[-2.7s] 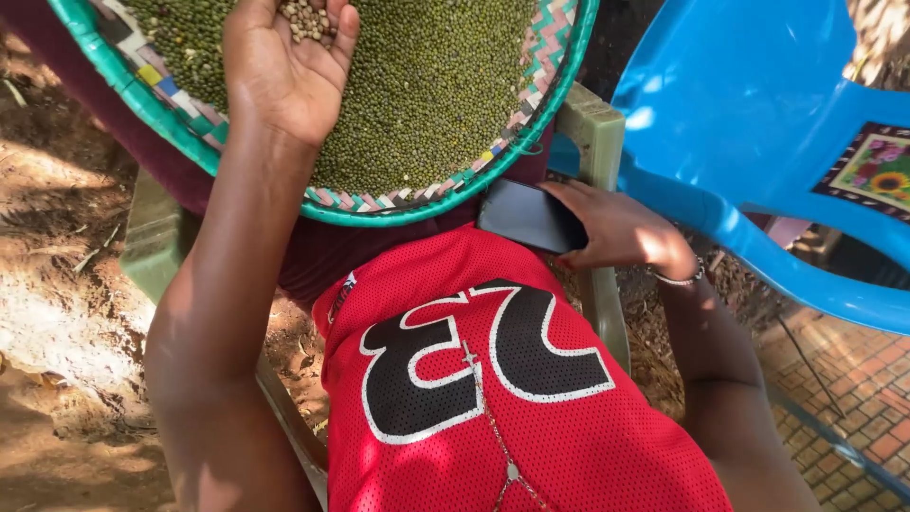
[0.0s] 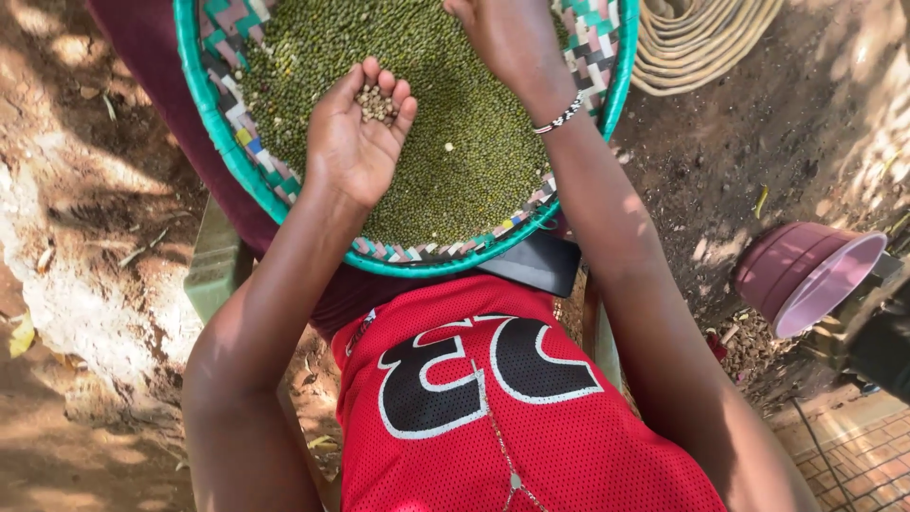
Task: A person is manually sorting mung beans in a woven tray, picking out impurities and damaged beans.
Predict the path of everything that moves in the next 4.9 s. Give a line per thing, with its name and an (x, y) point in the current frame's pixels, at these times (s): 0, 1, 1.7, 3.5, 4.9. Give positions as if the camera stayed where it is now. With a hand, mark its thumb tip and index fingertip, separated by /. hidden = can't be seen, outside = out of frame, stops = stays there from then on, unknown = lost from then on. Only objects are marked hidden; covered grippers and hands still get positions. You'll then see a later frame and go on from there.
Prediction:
handful of pale damaged beans: (375, 104) hidden (427, 138) hidden hidden
left hand: (360, 67)/(370, 66) (461, 151)/(475, 144) (462, 187)/(514, 166) (453, 161)/(445, 114) (383, 91)/(383, 75)
right hand: outside/(465, 3) (436, 105)/(404, 100) (439, 105)/(428, 117) outside unknown

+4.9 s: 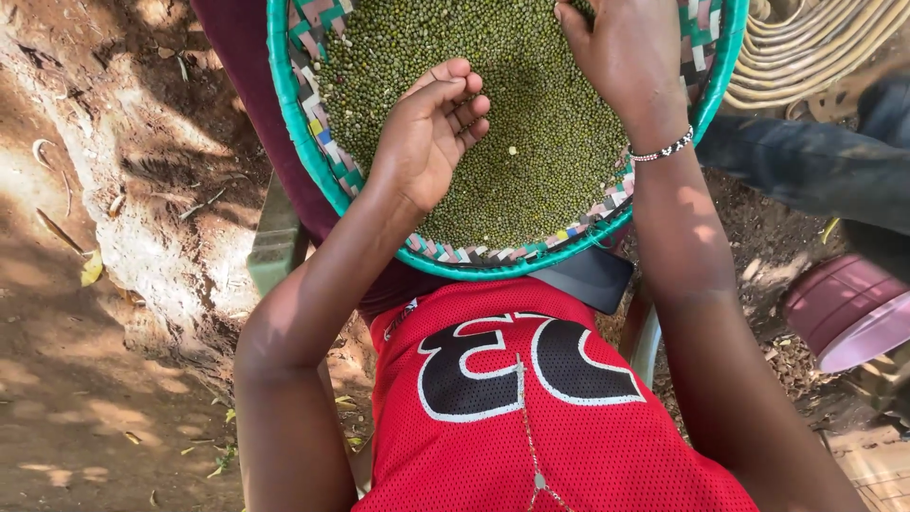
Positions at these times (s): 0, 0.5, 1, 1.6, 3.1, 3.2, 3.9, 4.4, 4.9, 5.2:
few brownish damaged beans: hidden hidden (415, 96) (398, 91) (423, 89) (428, 90) (436, 98) (443, 105) stops
handful of green mung beans: hidden hidden hidden hidden hidden hidden hidden hidden (517, 133) (547, 37)
left hand: (462, 84)/(464, 66) (444, 60)/(469, 58) (387, 50)/(413, 51) (363, 51)/(392, 50) (387, 38)/(409, 46) (392, 37)/(411, 46) (410, 45)/(422, 55) (422, 52)/(434, 64) stops

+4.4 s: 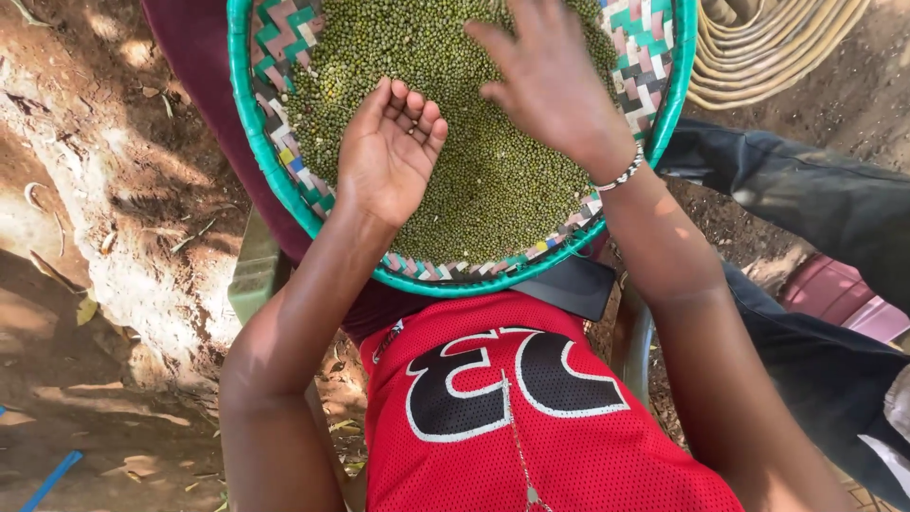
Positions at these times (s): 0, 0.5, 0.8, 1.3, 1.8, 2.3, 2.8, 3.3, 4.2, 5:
few brownish damaged beans: (411, 129) (408, 127) (410, 126) (413, 124) (425, 110) hidden hidden hidden hidden (417, 127)
handful of green mung beans: hidden (484, 151) (499, 61) (528, 38) hidden hidden hidden hidden hidden hidden
left hand: (387, 81)/(399, 92) (383, 80)/(395, 88) (387, 81)/(397, 89) (390, 78)/(413, 78) (423, 91)/(439, 48) (364, 68)/(461, 58) (373, 67)/(456, 57) (458, 132)/(449, 45) (351, 78)/(371, 89) (394, 81)/(414, 89)
right hand: (478, 91)/(470, 21) (480, 154)/(459, 169) (524, 63)/(469, 17) (571, 4)/outside unknown

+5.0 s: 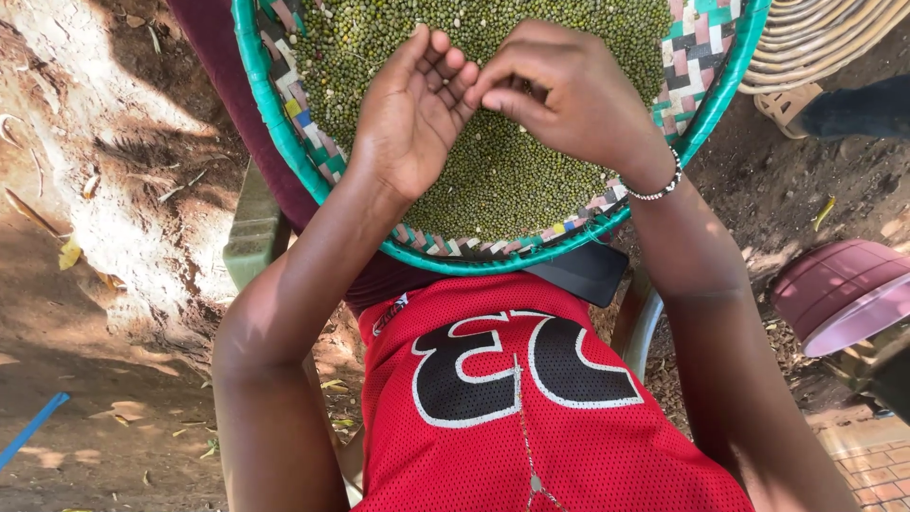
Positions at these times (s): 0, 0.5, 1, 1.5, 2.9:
left hand: (421, 31)/(442, 43) (399, 28)/(414, 41) (411, 30)/(430, 36) (402, 52)/(388, 19) (415, 51)/(412, 24)
right hand: (475, 101)/(482, 94) (478, 138)/(487, 133) (490, 44)/(490, 50) (484, 128)/(465, 131) outside/(535, 6)

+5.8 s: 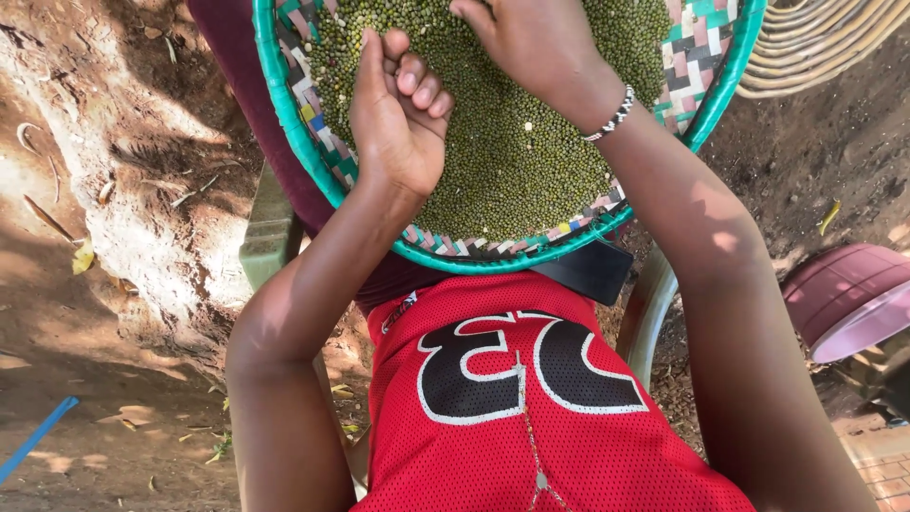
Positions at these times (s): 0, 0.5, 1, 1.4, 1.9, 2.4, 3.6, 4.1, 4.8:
few brownish damaged beans: hidden hidden (417, 68) (445, 88) (430, 85) stops
left hand: (371, 36)/(404, 40) (428, 53)/outside (402, 38)/outside (416, 37)/(441, 26) (390, 31)/(404, 55) stops

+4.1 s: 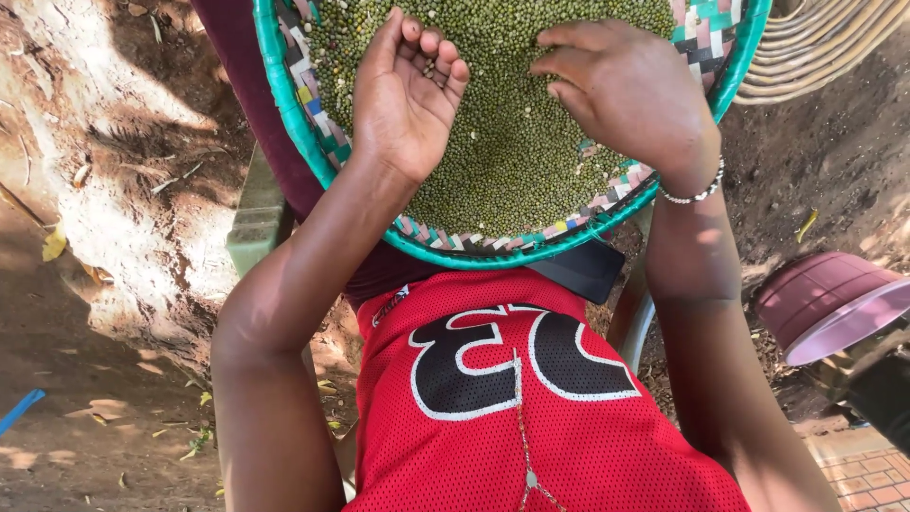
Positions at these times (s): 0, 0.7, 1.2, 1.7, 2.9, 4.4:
right hand: (547, 87)/(535, 75) (485, 119)/(491, 112) (497, 65)/(485, 41) (500, 45)/(493, 36) (528, 105)/(529, 104) (497, 46)/(500, 45)

